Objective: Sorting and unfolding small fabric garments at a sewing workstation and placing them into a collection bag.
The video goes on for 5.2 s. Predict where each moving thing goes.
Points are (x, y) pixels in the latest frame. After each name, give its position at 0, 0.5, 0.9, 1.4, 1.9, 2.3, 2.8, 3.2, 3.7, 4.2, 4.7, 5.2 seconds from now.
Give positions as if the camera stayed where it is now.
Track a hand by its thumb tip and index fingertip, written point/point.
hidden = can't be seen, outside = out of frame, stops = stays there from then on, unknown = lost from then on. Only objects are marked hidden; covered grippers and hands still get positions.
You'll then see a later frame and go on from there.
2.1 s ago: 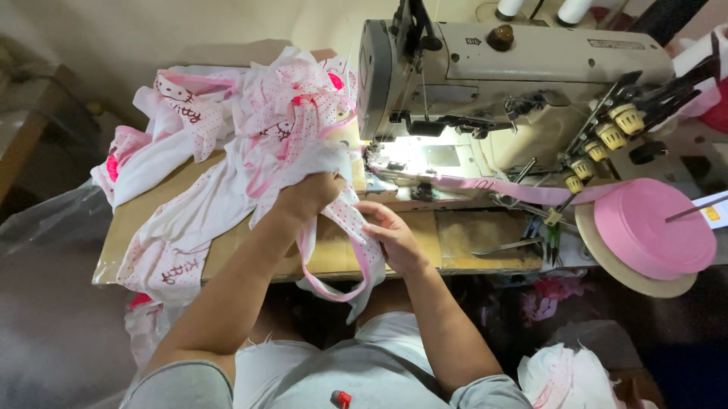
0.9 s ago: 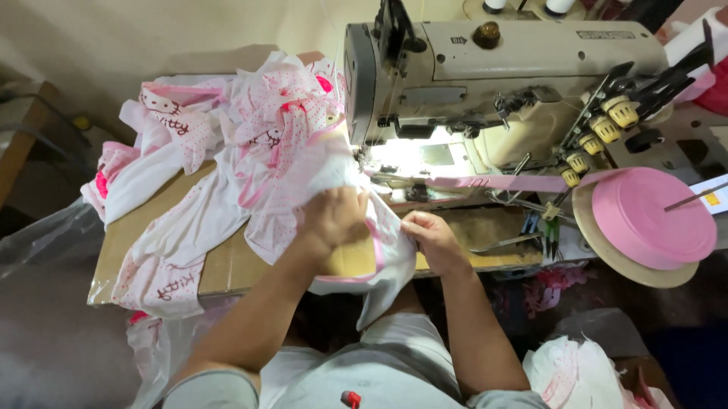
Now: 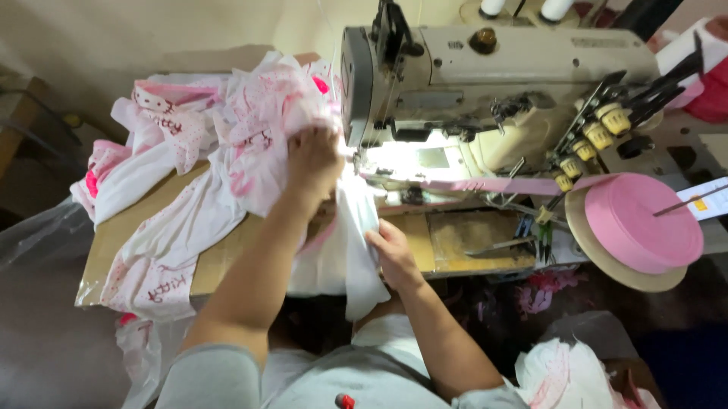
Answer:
white garment with pink trim: (347, 227) (343, 225) (336, 224) (306, 183) (292, 155) (287, 149) (287, 149) (287, 149) (287, 149) (287, 149) (287, 149) hidden
white garment with pink dotted kitty print: (168, 248) (168, 248) (168, 248) (168, 248) (155, 243) (136, 219) (171, 247) (225, 246) (276, 247) (328, 254) (335, 213) (348, 198)
left hand: (335, 154)/(336, 133) (328, 253)/(329, 256) (320, 266)/(320, 262) (311, 160)/(313, 155) (208, 230)/(204, 224) (143, 204)/(137, 193) (148, 197)/(142, 182) (202, 261)/(193, 256) (273, 170)/(271, 156) (345, 211)/(350, 185) (325, 244)/(324, 226) (326, 157)/(318, 141)
right hand: (365, 231)/(364, 230) (359, 230)/(362, 224) (372, 235)/(377, 223) (367, 193)/(359, 187) (268, 222)/(266, 193) (233, 220)/(241, 174) (291, 258)/(281, 222) (308, 254)/(306, 236) (333, 264)/(323, 239) (371, 255)/(368, 256) (374, 240)/(374, 248) (365, 219)/(367, 226)

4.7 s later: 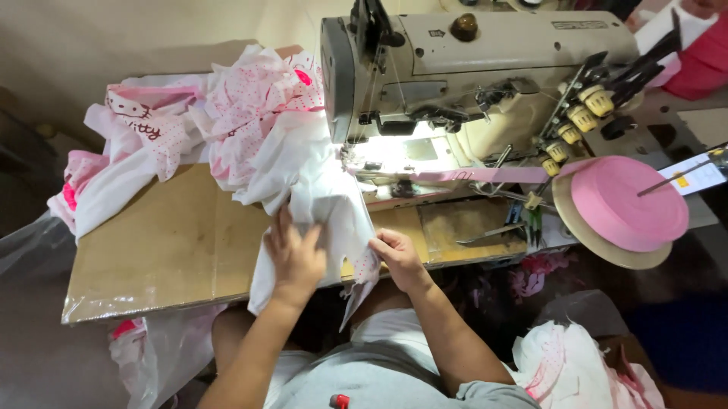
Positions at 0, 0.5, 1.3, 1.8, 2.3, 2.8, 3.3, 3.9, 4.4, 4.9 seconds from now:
white garment with pink dotted kitty print: (328, 216) (340, 200) (340, 245) (355, 247) (342, 241) (319, 191) (306, 160) (294, 124) (328, 240) (345, 238)
left hand: (319, 246)/(317, 228) (314, 157)/(306, 142) (316, 252)/(325, 248) (309, 269)/(325, 273) (295, 264)/(311, 258) (315, 154)/(310, 148) (321, 180)/(326, 164) (282, 138)/(289, 125) (332, 229)/(337, 193) (325, 255)/(344, 221)
right hand: (369, 239)/(369, 247) (358, 218)/(361, 225) (440, 244)/(437, 250) (410, 254)/(414, 250) (361, 213)/(359, 221) (365, 209)/(362, 214) (364, 221)/(368, 198) (353, 213)/(352, 190) (348, 273)/(353, 281) (394, 234)/(400, 245)

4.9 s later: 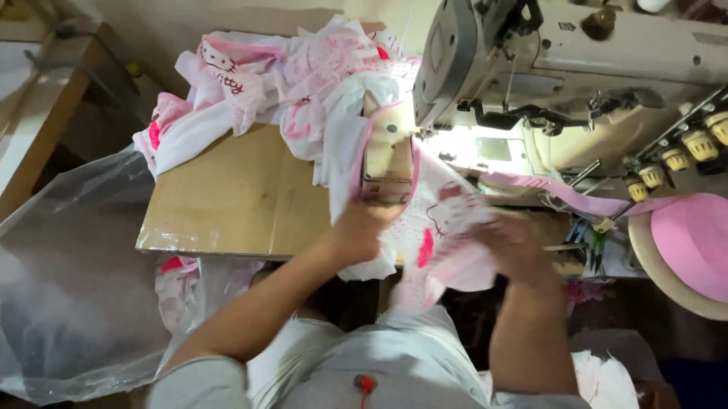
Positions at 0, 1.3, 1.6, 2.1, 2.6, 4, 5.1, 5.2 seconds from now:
white garment with pink dotted kitty print: (421, 222) (368, 180) (372, 178) (380, 188) (392, 189) (385, 196) (358, 154) (358, 154)
bunch of pink-trimmed garments: (279, 85) (279, 85) (279, 85) (279, 85) (279, 85) (279, 85) (281, 71) (287, 78)
left hand: (381, 235)/(406, 205) (409, 194)/(425, 177) (395, 174)/(404, 175) (410, 166)/(412, 133) (397, 166)/(404, 144) (363, 196)/(377, 194) (322, 73)/(319, 66) (322, 81)/(321, 75)
right hand: (465, 228)/(468, 240) (421, 199)/(412, 196) (408, 235)/(410, 238) (441, 224)/(436, 226) (431, 228)/(434, 236) (436, 229)/(432, 212) (410, 225)/(404, 219) (411, 221)/(406, 214)

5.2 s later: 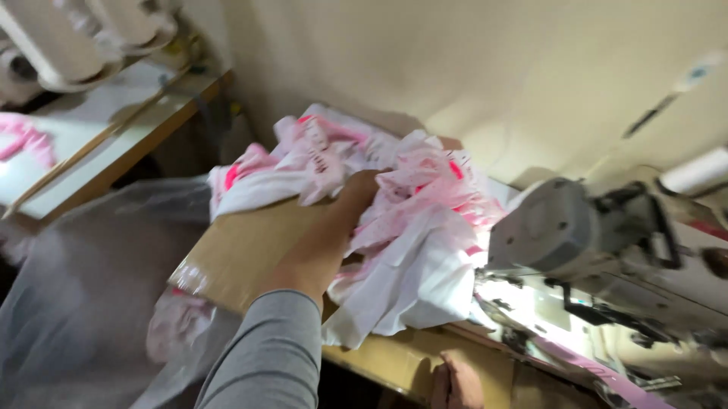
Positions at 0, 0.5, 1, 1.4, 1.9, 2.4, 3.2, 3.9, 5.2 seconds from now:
white garment with pink dotted kitty print: (409, 270) (424, 294) (369, 262) (374, 247) (379, 232) (389, 215) (328, 228) (364, 212) (364, 212)
bunch of pink-trimmed garments: (364, 170) (287, 261) (172, 274) (171, 321) (152, 343) (152, 343) (176, 231) (163, 320) (163, 320)
clear plastic bag: (102, 290) (102, 290) (102, 290) (102, 290) (106, 356) (99, 282) (89, 300) stops
left hand: (397, 186)/(395, 177) (289, 289)/(293, 275) (104, 283)/(110, 281) (135, 293)/(103, 272) outside (142, 315)/(146, 315) (191, 242)/(169, 189) outside outside
right hand: (445, 365)/(442, 354) (405, 394)/(425, 359) (272, 304)/(283, 271) (278, 236)/(290, 210) (278, 205)/(290, 173) (287, 184)/(298, 151) (328, 269)/(337, 232) outside outside

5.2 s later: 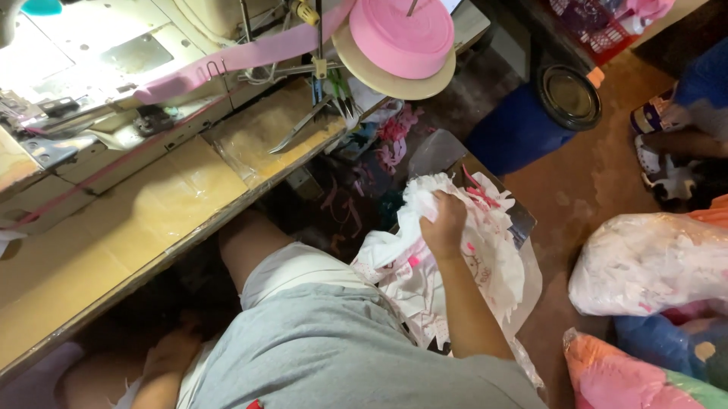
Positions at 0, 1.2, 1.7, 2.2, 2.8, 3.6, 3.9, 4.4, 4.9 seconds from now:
stack of white and pink fabric pieces: (444, 256) (534, 265) (236, 342) outside outside outside outside outside outside
left hand: (205, 329)/(198, 318) (202, 337)/(207, 318) (3, 380)/(7, 353) outside outside outside outside outside outside
right hand: (423, 215)/(434, 193) (631, 230)/(705, 228) (333, 207)/(364, 155) outside outside outside outside outside (118, 257)/(88, 256)

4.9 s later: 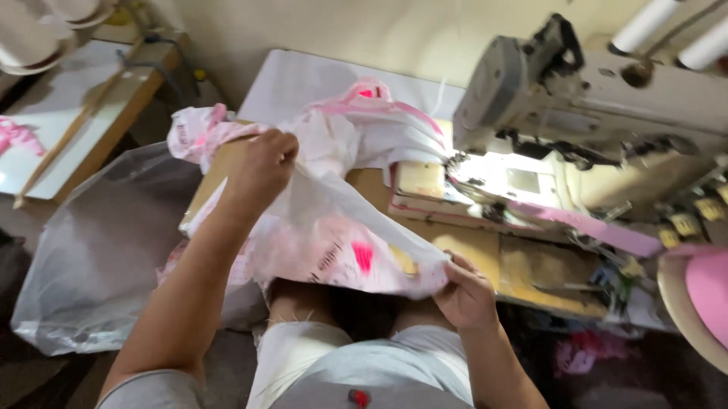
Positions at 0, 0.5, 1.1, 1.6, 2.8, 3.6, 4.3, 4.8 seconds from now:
white garment panel with pink print: (336, 239) (361, 252) (367, 251) (383, 251) (405, 235) (416, 249) (421, 246) (417, 221)
left hand: (289, 155)/(288, 157) (337, 206)/(349, 205) (346, 231)/(346, 233) (353, 248)/(356, 242) (409, 191)/(425, 182) (432, 209)/(449, 191) (439, 207)/(452, 190) (398, 223)/(416, 203)
right hand: (446, 268)/(438, 256) (405, 311)/(405, 307) (418, 302)/(416, 300) (445, 269)/(440, 279) (431, 250)/(434, 258) (443, 253)/(444, 263) (451, 258)/(451, 268) (450, 251)/(446, 257)

